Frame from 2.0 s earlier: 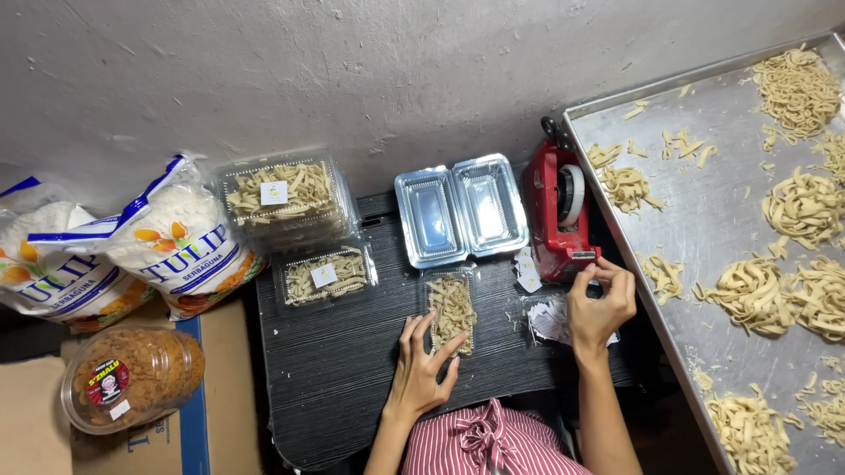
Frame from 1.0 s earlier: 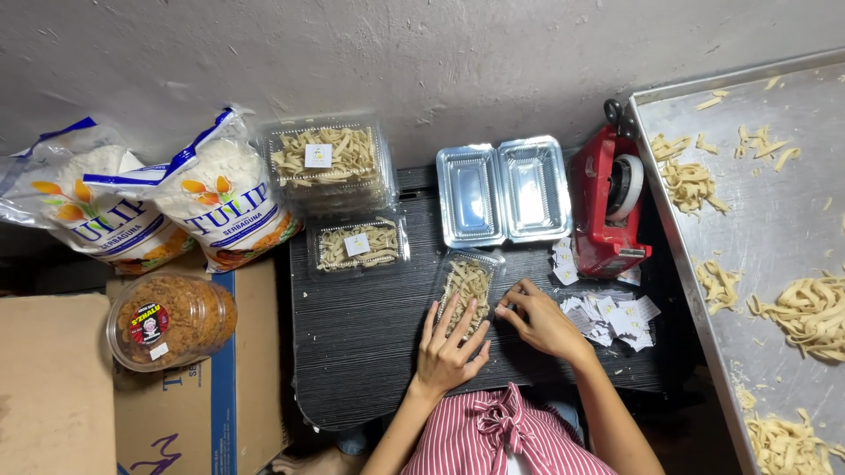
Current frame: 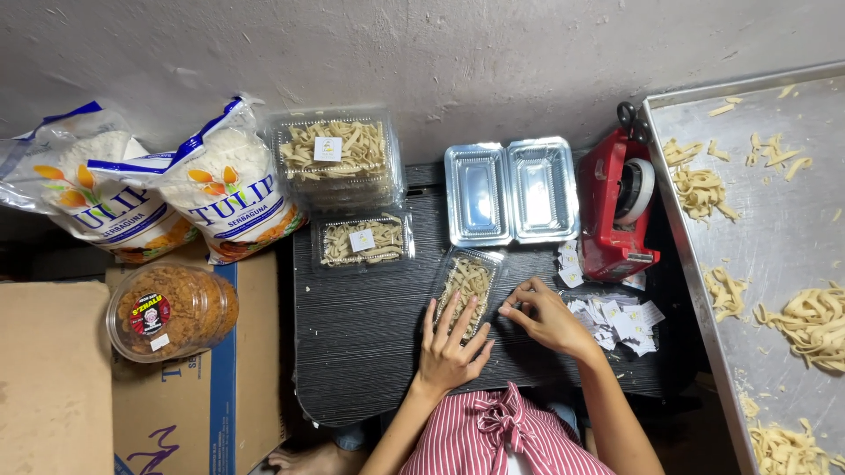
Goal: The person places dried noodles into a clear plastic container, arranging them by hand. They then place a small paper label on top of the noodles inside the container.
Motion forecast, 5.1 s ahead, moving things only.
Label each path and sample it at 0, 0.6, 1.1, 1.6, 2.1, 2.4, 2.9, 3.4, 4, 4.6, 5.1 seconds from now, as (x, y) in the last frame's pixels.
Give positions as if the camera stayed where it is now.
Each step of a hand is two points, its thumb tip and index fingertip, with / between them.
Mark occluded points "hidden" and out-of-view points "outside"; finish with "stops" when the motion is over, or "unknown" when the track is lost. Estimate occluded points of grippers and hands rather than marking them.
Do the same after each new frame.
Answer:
clear plastic box of noodles: (466, 292) (466, 291) (464, 292) (471, 298) (487, 296) stops
left hand: (493, 338)/(490, 325) (484, 337)/(489, 324) (484, 337)/(490, 325) (496, 351)/(487, 342) (483, 340)/(503, 324) (501, 345)/(505, 324) (603, 338)/(601, 310) (603, 331)/(599, 307) (583, 315)/(591, 308) (596, 331)/(592, 333) (596, 337)/(590, 339)
right hand: (501, 311)/(504, 310) (491, 311)/(512, 305) (501, 313)/(515, 285) (492, 326)/(513, 293) (579, 329)/(596, 315) (593, 320)/(594, 313) (599, 316)/(602, 310) (600, 318)/(601, 314) (623, 314)/(626, 311) (598, 324)/(599, 313) (597, 318)/(593, 311)

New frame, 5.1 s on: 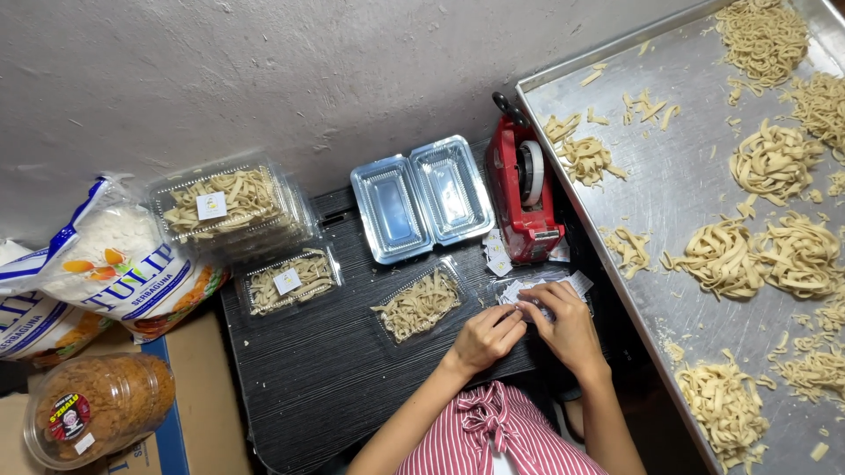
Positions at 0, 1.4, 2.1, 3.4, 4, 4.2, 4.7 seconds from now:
small white paper label: (518, 305) (528, 303) (376, 308) (388, 309) (384, 312) (383, 321) (417, 333)
left hand: (527, 321)/(524, 323) (532, 327)/(528, 305) (372, 310)/(371, 311) (391, 312)/(387, 310) (384, 318)/(379, 321) (381, 322)/(380, 313) (408, 335)/(418, 315)
right hand: (523, 303)/(518, 296) (539, 287)/(542, 277) (545, 229)/(551, 232) (535, 254)/(536, 249) (548, 247)/(544, 254) (525, 270)/(522, 271) (430, 336)/(431, 338)

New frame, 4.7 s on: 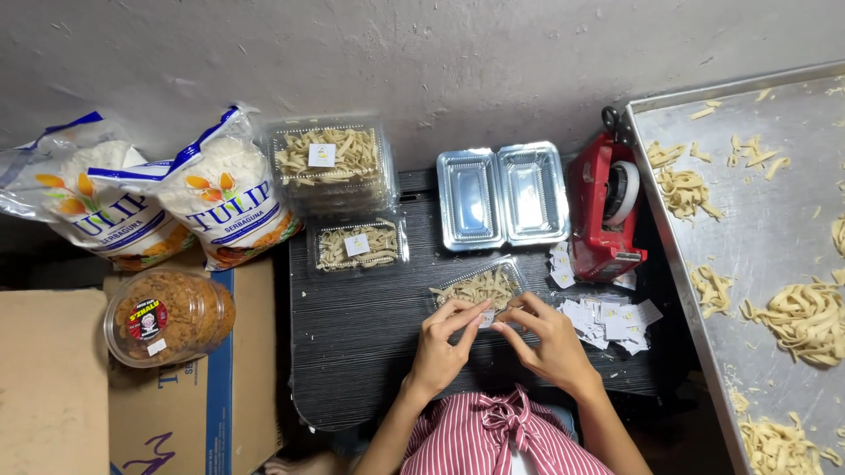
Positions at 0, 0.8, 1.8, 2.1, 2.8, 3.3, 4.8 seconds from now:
clear plastic box of noodles: (478, 292) (478, 292) (477, 296) (477, 296) (385, 281) (356, 248) (352, 242)
small white paper label: (487, 317) (480, 322) (480, 298) (482, 299) (388, 281) (357, 246) (352, 243)
left hand: (478, 317)/(494, 299) (474, 327)/(474, 319) (480, 325)/(476, 309) (475, 325)/(454, 303) (351, 296)/(350, 299) (377, 272)/(333, 242) (484, 267)/(482, 239)
right hand: (498, 323)/(498, 325) (488, 336)/(496, 290) (500, 307)/(496, 267) (498, 298)/(521, 260) (415, 292)/(425, 260) (383, 281)/(377, 239) (541, 216)/(536, 212)

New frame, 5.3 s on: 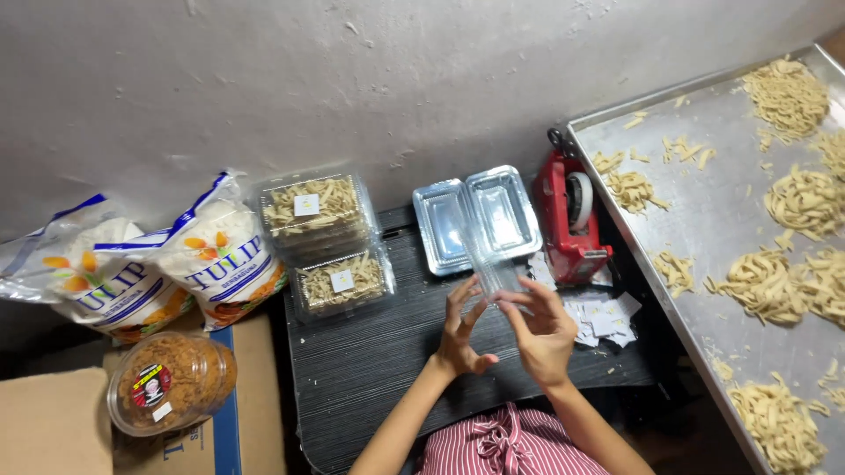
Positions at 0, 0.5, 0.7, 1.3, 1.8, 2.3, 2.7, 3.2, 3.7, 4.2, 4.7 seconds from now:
clear plastic clamshell container: (491, 264) (512, 304) (509, 310) (506, 314) (502, 326) (498, 336) (496, 330) (495, 328) (505, 317) (470, 327) (471, 344)
clear plastic clamshell container: (494, 264) (513, 306) (509, 311) (506, 315) (501, 326) (499, 334) (499, 327) (499, 325) (511, 313) (549, 322) (525, 192)
left hand: (501, 366)/(488, 298) (506, 354)/(500, 343) (503, 363)/(495, 348) (498, 366)/(492, 356) (503, 367)/(495, 356) (504, 367)/(495, 351) (505, 369)/(495, 351) (497, 362)/(492, 344) (482, 351)/(482, 338) (429, 336)/(423, 329) (426, 333)/(417, 323)
right hand: (501, 304)/(519, 278) (494, 349)/(504, 334) (496, 355)/(504, 344) (498, 364)/(506, 350) (500, 363)/(502, 349) (499, 349)/(501, 339) (503, 348)/(507, 335) (499, 344)/(502, 326) (486, 345)/(497, 314) (552, 327)/(555, 315) (481, 231)/(471, 222)

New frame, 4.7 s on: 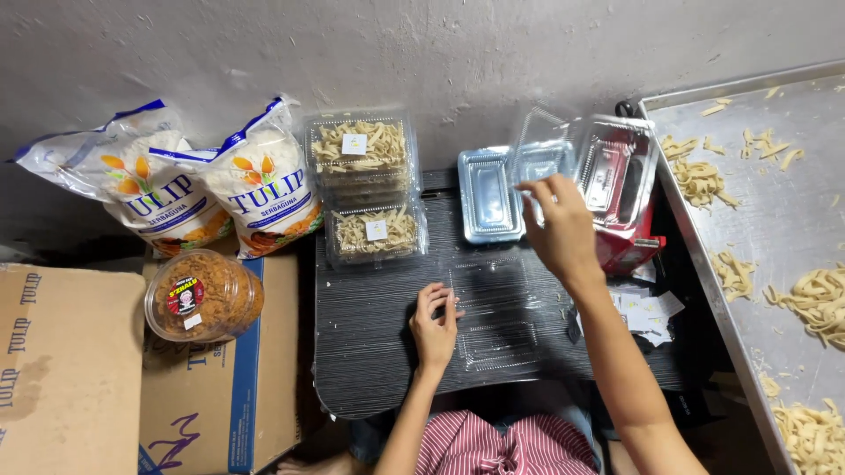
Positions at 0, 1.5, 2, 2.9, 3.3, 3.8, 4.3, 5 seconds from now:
clear plastic clamshell container: (495, 317) (505, 304) (511, 306) (517, 300) (517, 300) (517, 300) (486, 328) (501, 321)
clear plastic clamshell container: (582, 166) (521, 191) stops
handful of dried noodles: (700, 182) (695, 173) (763, 152) (519, 320) (517, 319) (522, 327) (504, 345) (504, 296)
left hand: (452, 298)/(443, 286) (489, 316)/(482, 296) (500, 312)/(490, 294) (523, 344)/(518, 311) (497, 317)/(505, 311) (520, 355)/(512, 327) (516, 368)/(493, 320) (524, 331)/(503, 308)
right hand: (528, 198)/(520, 188) (678, 185)/(697, 162) (757, 156)/(772, 148) (511, 325)/(521, 316) (525, 325)/(522, 299) (524, 341)/(522, 320) (534, 343)/(509, 347) (521, 309)/(506, 288)

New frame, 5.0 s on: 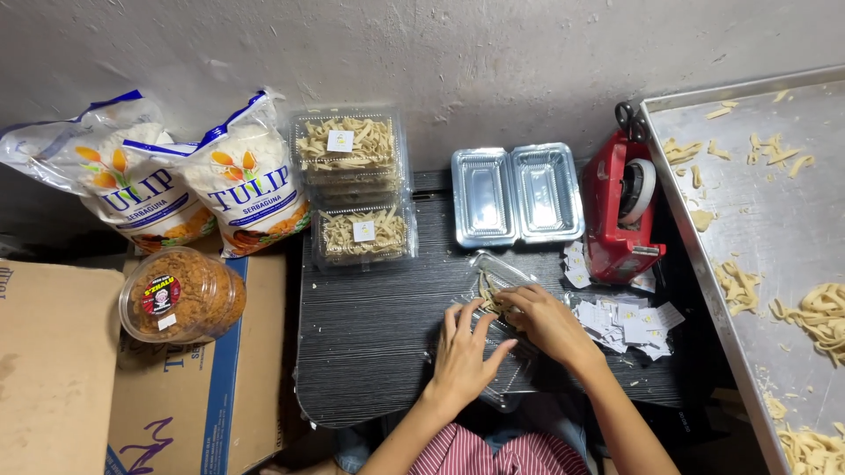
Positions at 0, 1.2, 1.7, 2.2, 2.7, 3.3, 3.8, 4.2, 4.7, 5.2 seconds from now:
clear plastic clamshell container: (491, 330) (512, 337) stops
handful of dried noodles: (495, 303) (511, 304) (516, 302) (510, 304) (507, 301) (508, 300) (507, 298) (511, 302) stops
left hand: (514, 341)/(493, 316) (497, 298)/(491, 297) (492, 296)/(488, 290) (495, 293)/(501, 286) stops
right hand: (512, 317)/(498, 295) (521, 293)/(513, 285) (529, 315)/(518, 284) (507, 297)/(505, 294) (511, 293)/(507, 293) (515, 294)/(517, 298) (503, 302)/(501, 288) (514, 295)/(513, 295) (508, 296)/(501, 287) (508, 296)/(509, 296)

